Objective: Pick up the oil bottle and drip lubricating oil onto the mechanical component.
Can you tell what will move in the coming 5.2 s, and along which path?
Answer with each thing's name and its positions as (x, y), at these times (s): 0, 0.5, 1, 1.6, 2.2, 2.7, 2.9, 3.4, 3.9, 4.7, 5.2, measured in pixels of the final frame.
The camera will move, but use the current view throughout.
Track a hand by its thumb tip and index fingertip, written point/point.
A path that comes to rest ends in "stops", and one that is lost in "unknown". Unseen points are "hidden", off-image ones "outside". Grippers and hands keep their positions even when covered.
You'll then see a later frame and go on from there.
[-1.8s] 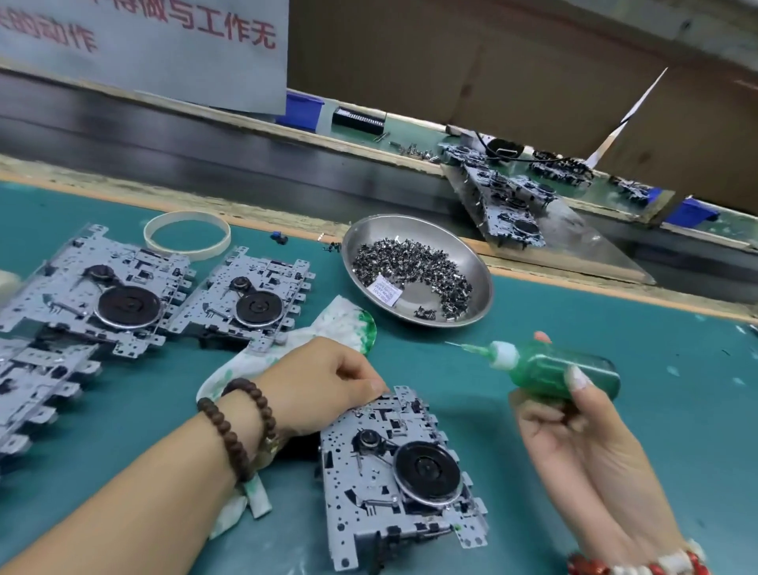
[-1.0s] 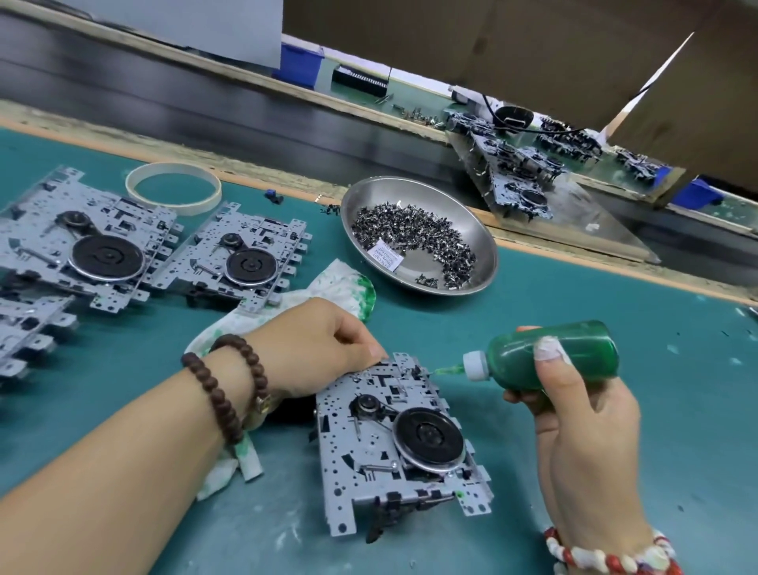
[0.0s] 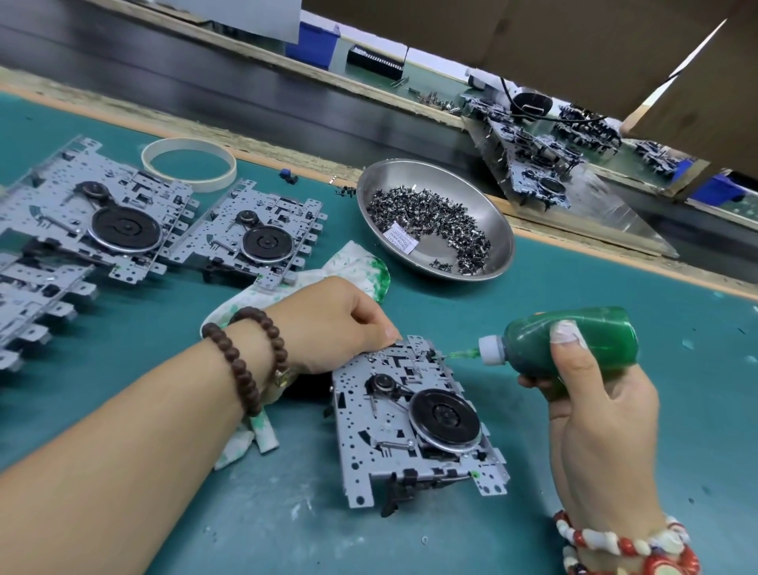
green oil bottle: (566, 343) (567, 342) (568, 343) (569, 343) (565, 344) (567, 343) (567, 344) (538, 346) (513, 354) (499, 360) (501, 361)
left hand: (397, 331)/(404, 349) (395, 331)/(404, 349) (399, 331)/(405, 347) (394, 331)/(403, 348) (394, 332)/(404, 352) (394, 331)/(404, 347) (396, 330)/(405, 348) (411, 319)/(412, 335) stops
right hand: (564, 323)/(537, 320) (570, 333)/(535, 322) (571, 332)/(539, 322) (572, 330)/(539, 328) (562, 325)/(534, 325) (559, 327)/(537, 325) (558, 325)/(536, 322) (539, 333)/(504, 338) (502, 341)/(478, 346) (503, 352)/(460, 352) (492, 343)/(460, 354)

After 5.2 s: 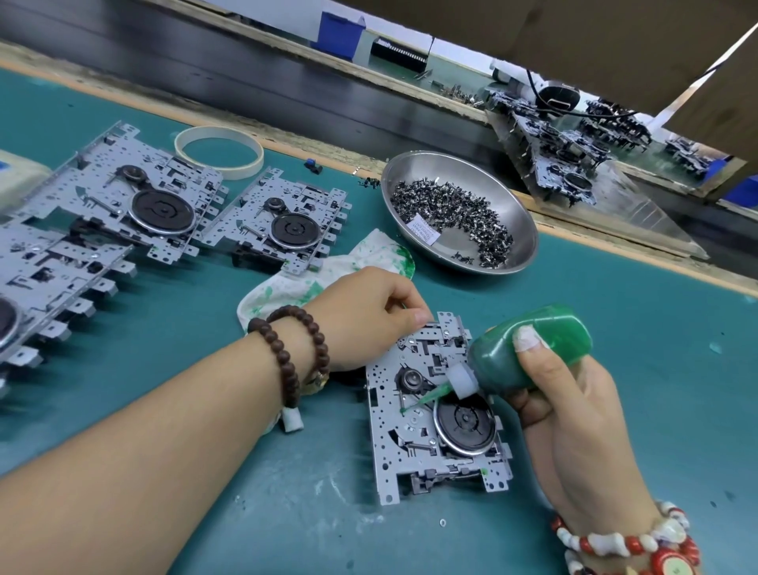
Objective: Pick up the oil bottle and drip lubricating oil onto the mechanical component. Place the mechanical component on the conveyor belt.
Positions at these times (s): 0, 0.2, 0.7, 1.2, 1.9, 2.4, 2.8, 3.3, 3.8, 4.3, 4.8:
green oil bottle: (527, 350) (527, 351) (554, 346) (543, 345) hidden hidden hidden hidden hidden hidden hidden
metal cassette mechanism with black flywheel: (436, 409) (436, 409) (433, 409) (433, 408) (585, 237) (634, 225) (642, 199) (615, 183) (619, 190) (602, 165) (614, 155)
left hand: (435, 310)/(433, 325) (434, 310)/(430, 325) (410, 262)/(418, 260) (397, 422)/(376, 310) (555, 241)/(532, 154) (613, 224)/(586, 183) (599, 208)/(588, 171) (589, 179)/(595, 162) (557, 185)/(574, 172) (545, 184)/(571, 173) (540, 145)/(568, 130)
right hand: (520, 331)/(485, 342) (512, 333)/(486, 343) (590, 320)/(536, 326) (518, 383)/(515, 331) (651, 279)/(627, 266) (670, 235)/(656, 238) (671, 205)/(654, 213) (640, 187)/(634, 190) (643, 204)/(637, 199) (642, 161)/(623, 175) (651, 153)/(644, 152)

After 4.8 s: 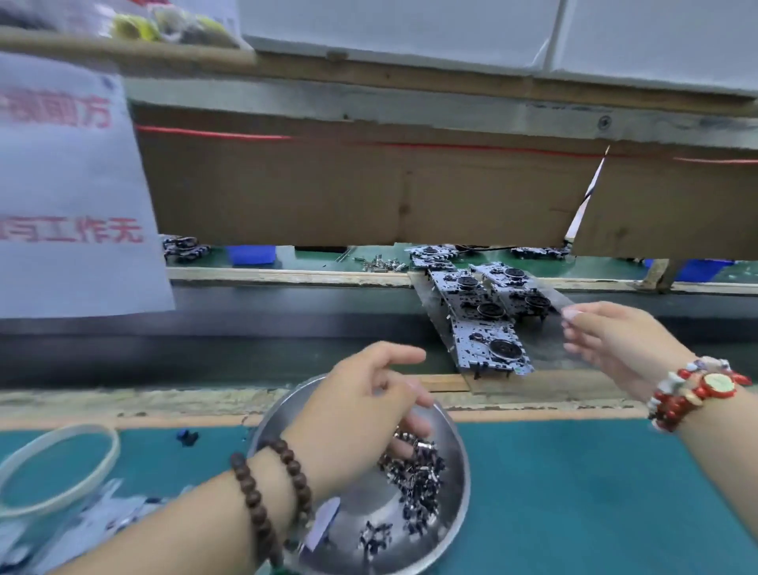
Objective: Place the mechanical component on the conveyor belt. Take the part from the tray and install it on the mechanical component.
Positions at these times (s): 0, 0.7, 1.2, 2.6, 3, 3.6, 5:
metal cassette mechanism with black flywheel: (101, 528) (101, 528) outside outside outside outside outside
left hand: (409, 378)/(433, 355) outside outside/(140, 476) unknown

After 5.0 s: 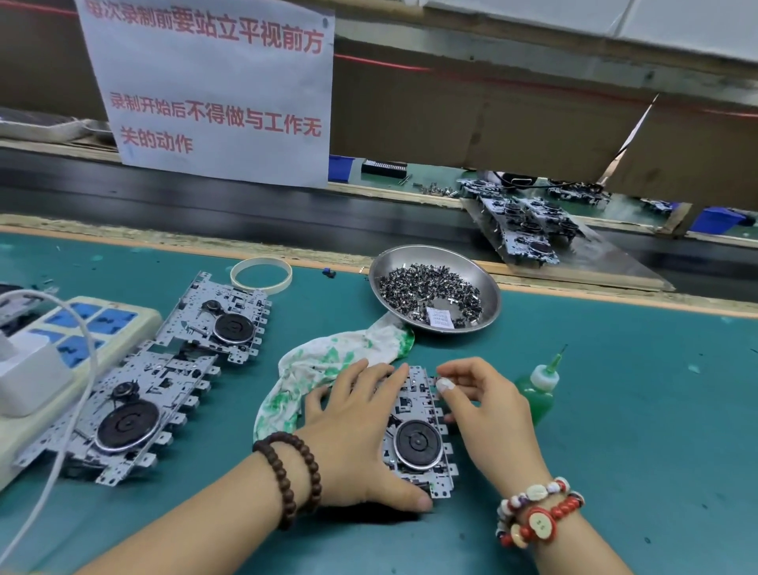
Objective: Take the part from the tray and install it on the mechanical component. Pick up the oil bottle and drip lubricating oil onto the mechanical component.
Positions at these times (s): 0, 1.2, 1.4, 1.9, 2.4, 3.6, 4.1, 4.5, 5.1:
green oil bottle: (533, 400) (533, 400) (533, 400) (533, 400) (533, 400) (525, 389) (585, 336) (565, 358) (540, 360)
metal cassette mechanism with black flywheel: (406, 435) (398, 443) (398, 443) (398, 443) (402, 444) (402, 445) (450, 444) stops
tiny black and metal part: (437, 378) (417, 379) (416, 380) (417, 382) (424, 381) hidden hidden hidden hidden
left hand: (430, 499)/(406, 352) (418, 368)/(413, 379) (417, 368)/(412, 379) (414, 368)/(410, 377) (416, 381)/(426, 386) (402, 372)/(397, 389) (431, 372)/(426, 387) (427, 375)/(425, 392) (431, 379)/(429, 393)
right hand: (437, 378)/(436, 375) (419, 378)/(416, 383) (417, 381)/(411, 381) (416, 393)/(413, 380) (416, 388)/(422, 371) (497, 393)/(500, 385) (607, 320)/(622, 340) (561, 342)/(547, 351) (538, 343)/(523, 352)

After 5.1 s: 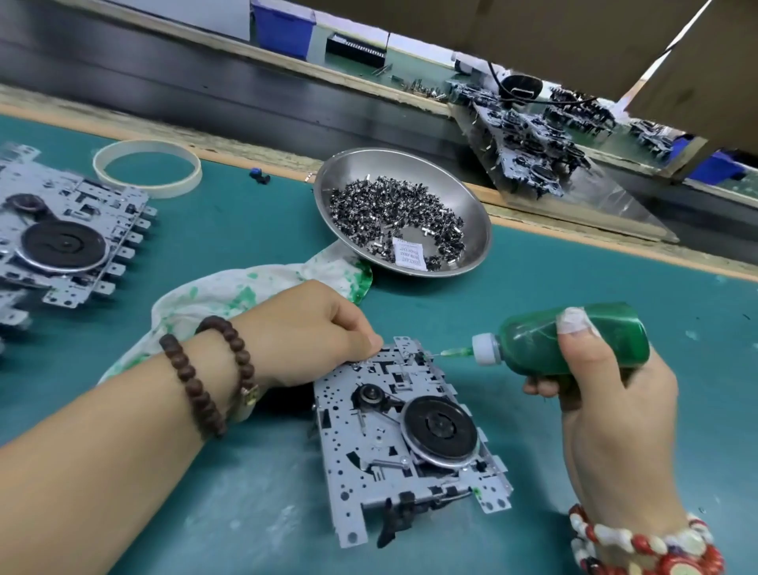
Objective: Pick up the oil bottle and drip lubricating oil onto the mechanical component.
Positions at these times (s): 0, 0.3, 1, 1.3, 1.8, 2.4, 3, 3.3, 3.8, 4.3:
green oil bottle: (568, 340) (565, 342) (559, 344) (560, 344) (562, 343) (565, 344) (567, 344) (601, 341) (523, 361) (504, 370)
left hand: (388, 341)/(384, 362) (390, 341)/(383, 363) (388, 341)/(384, 363) (388, 340)/(380, 362) (389, 342)/(385, 365) (389, 341)/(383, 360) (388, 340)/(384, 361) (389, 339)/(385, 361) (395, 328)/(385, 351) (399, 324)/(383, 349)
right hand: (581, 318)/(536, 320) (567, 322)/(537, 325) (563, 325)/(537, 331) (563, 327)/(541, 334) (560, 322)/(552, 332) (560, 320)/(552, 334) (562, 319)/(552, 334) (598, 308)/(586, 332) (548, 338)/(500, 349) (495, 350)/(491, 378)

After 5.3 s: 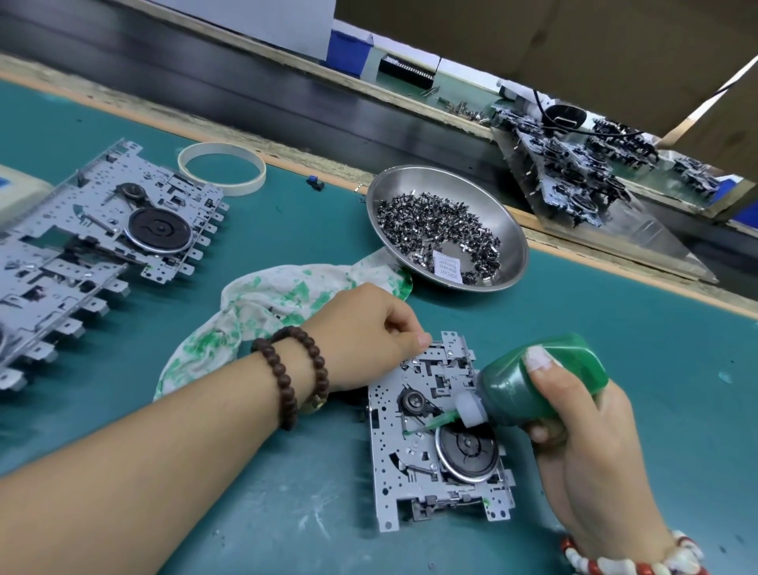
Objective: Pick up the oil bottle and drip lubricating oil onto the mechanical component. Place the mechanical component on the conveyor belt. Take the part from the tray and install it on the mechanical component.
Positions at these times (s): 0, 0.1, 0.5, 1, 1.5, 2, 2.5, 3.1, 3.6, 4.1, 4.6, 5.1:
green oil bottle: (538, 381) (543, 380) (571, 367) (603, 369) (564, 406) stops
metal cassette mechanism with black flywheel: (438, 433) (438, 432) (436, 433) (454, 376) (541, 286) (686, 239) (644, 221) (659, 207) stops
white cloth with green stains: (275, 299) (275, 299) (275, 299) (275, 299) (275, 299) (275, 299) (275, 299) (275, 299) (297, 301) (282, 292) (234, 310) (234, 310)
left hand: (437, 330)/(423, 351) (437, 331)/(422, 352) (433, 332)/(424, 353) (451, 295)/(451, 317) (540, 213)/(540, 234) (680, 177)/(652, 195) (623, 192)/(619, 186) (455, 103)/(469, 108) (277, 290)/(281, 292) (264, 293)/(257, 305) (63, 118)/(89, 134) (120, 143)/(79, 152)
right hand: (530, 364)/(517, 383) (526, 362)/(524, 389) (589, 345)/(551, 329) (627, 428)/(541, 352) (619, 398)/(616, 375) (714, 276)/(699, 266) (665, 239)/(656, 242) (666, 228)/(658, 215) (634, 266)/(611, 257) (598, 236)/(576, 233) outside/(751, 182) (358, 377)/(328, 371)

